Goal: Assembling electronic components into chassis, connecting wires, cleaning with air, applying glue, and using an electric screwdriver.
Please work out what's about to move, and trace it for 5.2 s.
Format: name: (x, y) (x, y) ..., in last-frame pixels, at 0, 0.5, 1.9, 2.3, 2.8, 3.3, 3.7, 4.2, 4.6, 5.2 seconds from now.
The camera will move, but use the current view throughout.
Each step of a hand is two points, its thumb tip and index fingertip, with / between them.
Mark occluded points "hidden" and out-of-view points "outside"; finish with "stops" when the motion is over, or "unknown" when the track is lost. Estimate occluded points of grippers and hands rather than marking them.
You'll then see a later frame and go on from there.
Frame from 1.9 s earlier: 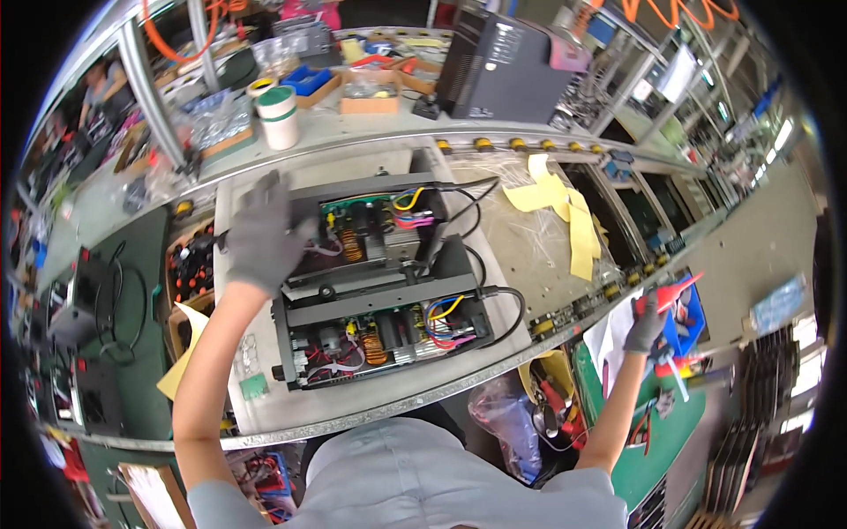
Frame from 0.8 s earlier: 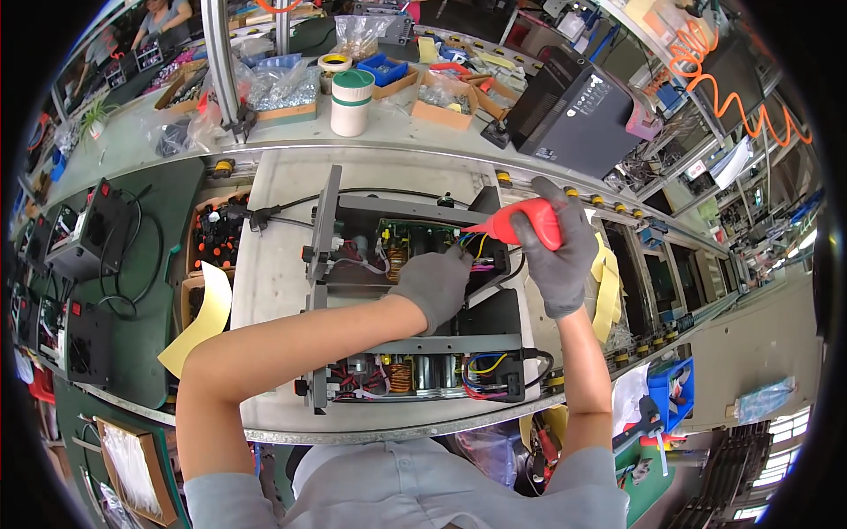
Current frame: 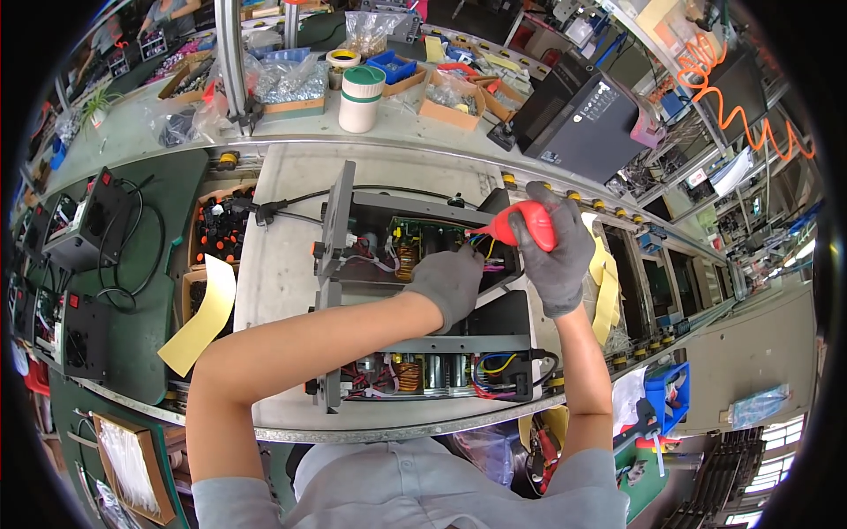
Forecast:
red glue squeeze bottle: (520, 224) (462, 208) (448, 191) (423, 234) (414, 230) (428, 218) (379, 219) (414, 203) (404, 204) (410, 200)
open black electronics chassis: (410, 245) (421, 245) (424, 232) (427, 218) (427, 216) (422, 216) (426, 215) (421, 213) stops
left hand: (465, 279)/(468, 264) (342, 220)/(332, 181) (364, 196)/(348, 180) (365, 175)/(352, 173) (364, 173)/(351, 173) (361, 177)/(351, 173) (361, 172)/(354, 171) stops
right hand: (518, 220)/(533, 190) (453, 200)/(469, 162) (441, 188)/(454, 152) (421, 238)/(417, 207) (411, 238)/(399, 206) (420, 216)/(428, 180) (374, 228)/(375, 193) (413, 205)/(425, 173) (399, 209)/(411, 177) (405, 204)/(419, 172)

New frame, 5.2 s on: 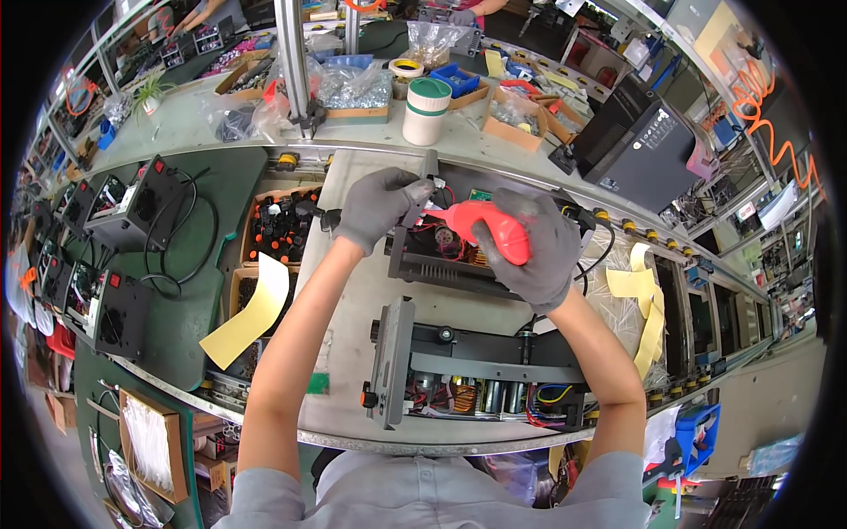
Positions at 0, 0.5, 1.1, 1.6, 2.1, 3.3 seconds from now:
red glue squeeze bottle: (486, 226) (491, 221) (472, 228) (466, 229) (546, 241) (511, 251)
open black electronics chassis: (479, 234) (479, 234) (486, 235) (486, 236) (481, 257) (486, 276)
left hand: (427, 186)/(421, 189) (424, 188)/(420, 190) (423, 188)/(419, 190) (425, 181)/(420, 183) (416, 228)/(409, 213) (400, 278)/(393, 251)
right hand: (479, 230)/(498, 200) (484, 222)/(505, 196) (467, 235)/(481, 200) (462, 239)/(469, 211) (544, 243)/(581, 203) (503, 247)/(523, 218)

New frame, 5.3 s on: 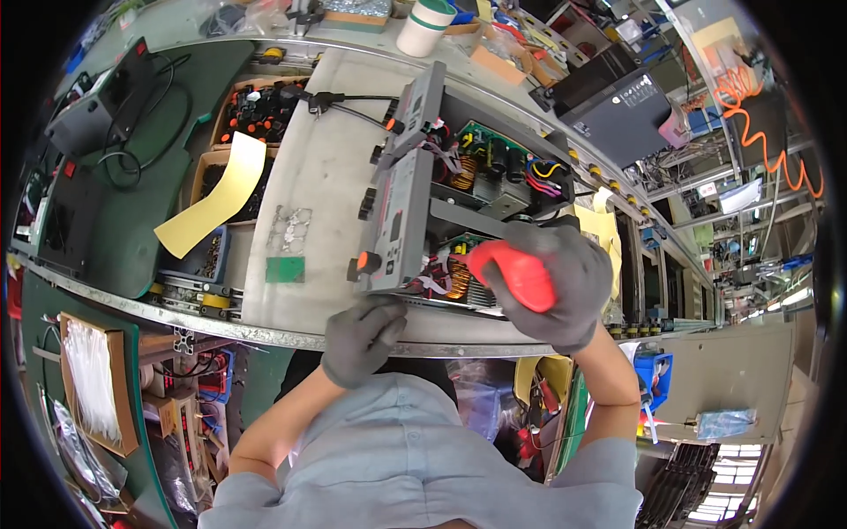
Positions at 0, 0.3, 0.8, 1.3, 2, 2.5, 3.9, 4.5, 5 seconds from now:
red glue squeeze bottle: (511, 271) (477, 252) (462, 251) (579, 340) (477, 312) (475, 313) (495, 343) (484, 344) (504, 341)
open black electronics chassis: (458, 245) (458, 245) (454, 244) (484, 245) (484, 244) (482, 240) (486, 256) stops
left hand: (404, 326)/(407, 314) (366, 322)/(364, 312) (390, 307)/(353, 244) (409, 280)/(371, 224) (413, 281)/(370, 226) (412, 279)/(372, 225) (392, 279)/(356, 220) stops
right hand: (506, 262)/(531, 235) (459, 250)/(461, 214) (448, 255)/(451, 219) (570, 359)/(616, 332) (469, 314)/(488, 304) (465, 321)/(482, 306) (468, 368)/(529, 347) (466, 358)/(524, 348) (473, 372)/(541, 357)

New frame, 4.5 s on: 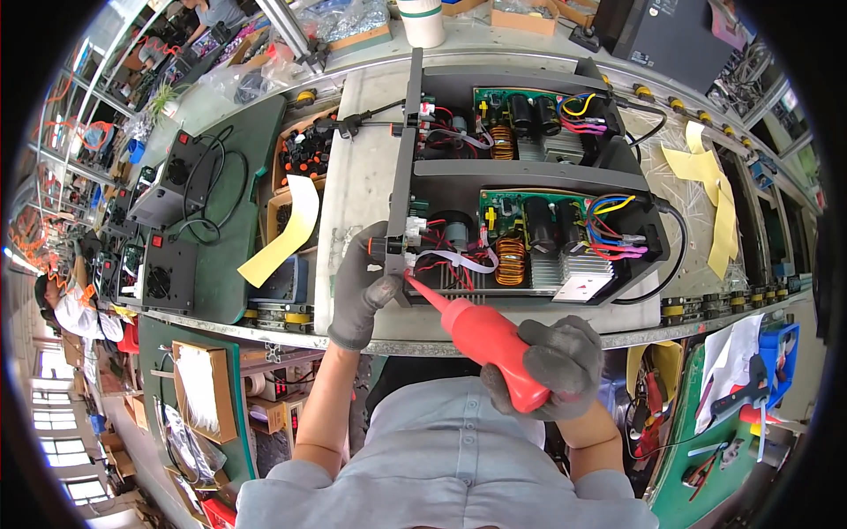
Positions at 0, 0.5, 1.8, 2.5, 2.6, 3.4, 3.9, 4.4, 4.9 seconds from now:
red glue squeeze bottle: (492, 346) (511, 343) (484, 302) (588, 344) (578, 347) (533, 307) (629, 282) (773, 373) (759, 343)
open black electronics chassis: (523, 237) (522, 232) (514, 223) (498, 238) (496, 241) (483, 238) (494, 242) stops
black power plug with cord: (349, 124) (349, 124) (349, 124) (349, 124) (349, 124) (349, 124) (349, 124) (330, 134) (318, 83)
left hand: (400, 282)/(383, 226) (400, 278)/(388, 228) (401, 306)/(388, 239) (398, 321)/(391, 247) (399, 322)/(394, 246) (406, 318)/(398, 248) (380, 195)/(366, 169) (334, 138)/(329, 130) (331, 116)/(359, 105)
right hand: (490, 360)/(525, 354) (488, 377)/(543, 367) (473, 318)/(505, 294) (589, 398)/(640, 342) (580, 403)/(634, 347) (529, 333)/(593, 293) (675, 281)/(675, 247) (769, 406)/(770, 382) (753, 332)/(764, 334)

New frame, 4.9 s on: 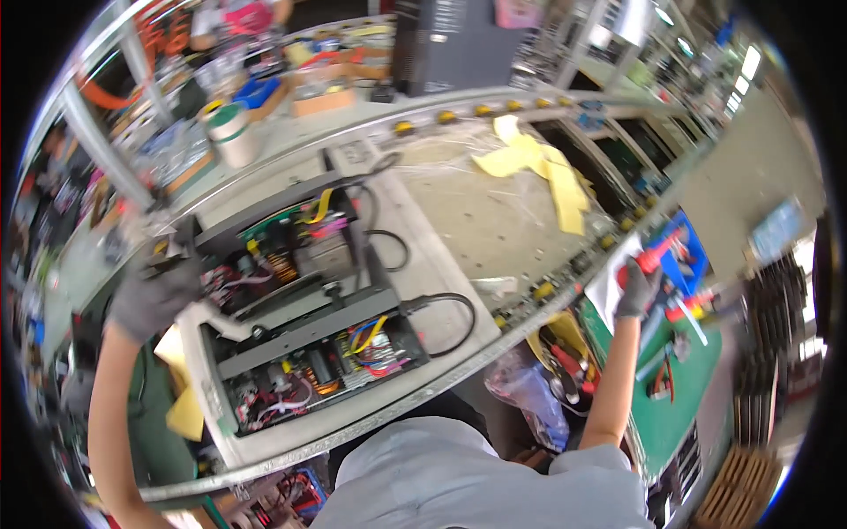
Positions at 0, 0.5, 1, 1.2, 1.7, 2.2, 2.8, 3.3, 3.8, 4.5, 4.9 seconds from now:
red glue squeeze bottle: (644, 264) (642, 276) (640, 282) stops
open black electronics chassis: (278, 254) (278, 254) (278, 254) (278, 254) (306, 253) (490, 152) (622, 127) stops
open black electronics chassis: (318, 362) (318, 362) (318, 362) (293, 382) (353, 340) (562, 217) (658, 165) stops
light gray conveyor pallet: (318, 311) (318, 311) (318, 311) (284, 320) (334, 298) (489, 203) (616, 153) stops
black power plug with cord: (165, 257) (238, 278) (231, 333) (231, 333) (231, 333) hidden hidden hidden hidden hidden hidden
strip of barcode stickers: (496, 284) (496, 284) (496, 284) (496, 284) (496, 284) (496, 284) (496, 284) (496, 284) (496, 284) (496, 284) (426, 287)
left hand: (185, 280)/(201, 266) (210, 294)/(204, 280) (186, 355)/(186, 335) (207, 390)/(214, 358) (271, 357)/(264, 328) (500, 229)/(515, 251) (151, 405)/(140, 394) unknown
right hand: (633, 261)/(645, 255) (631, 269)/(641, 269) (621, 276)/(647, 284) (614, 292)/(632, 280) (426, 425)/(420, 415) (435, 405)/(433, 400) (390, 402)/(391, 395) (380, 389)/(382, 380) (581, 395)/(582, 389) (435, 278)/(439, 257) (446, 278)/(469, 245)

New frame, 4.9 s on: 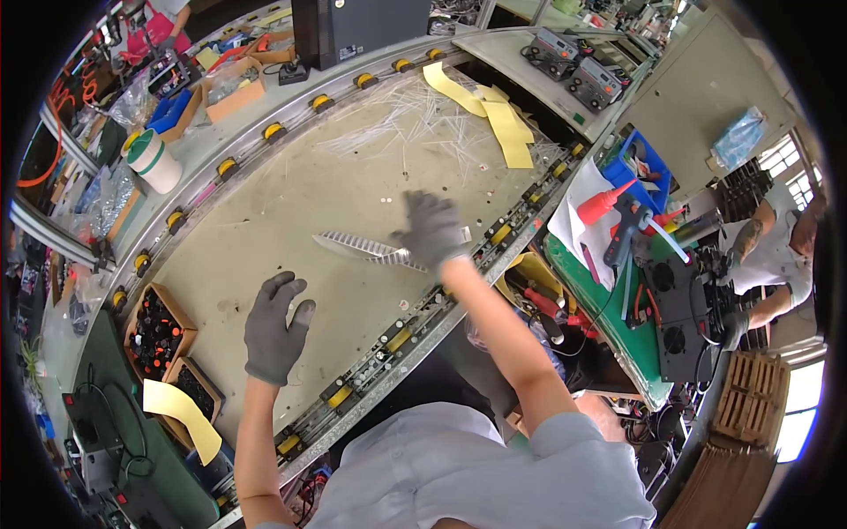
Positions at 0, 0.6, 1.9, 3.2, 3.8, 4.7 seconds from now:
strip of barcode stickers: (384, 254) (543, 249) (671, 373) (675, 378) (671, 380) (590, 389)
left hand: (312, 304)/(302, 284) (591, 355)/(630, 304) (672, 362)/(667, 359) (706, 358)/(704, 361) (704, 367)/(704, 361) (687, 363)/(693, 353)
right hand: (402, 241)/(417, 201) (606, 348)/(611, 324) (671, 370)/(669, 362) (697, 376)/(694, 369) (700, 375)/(697, 369) (585, 389)/(580, 386)

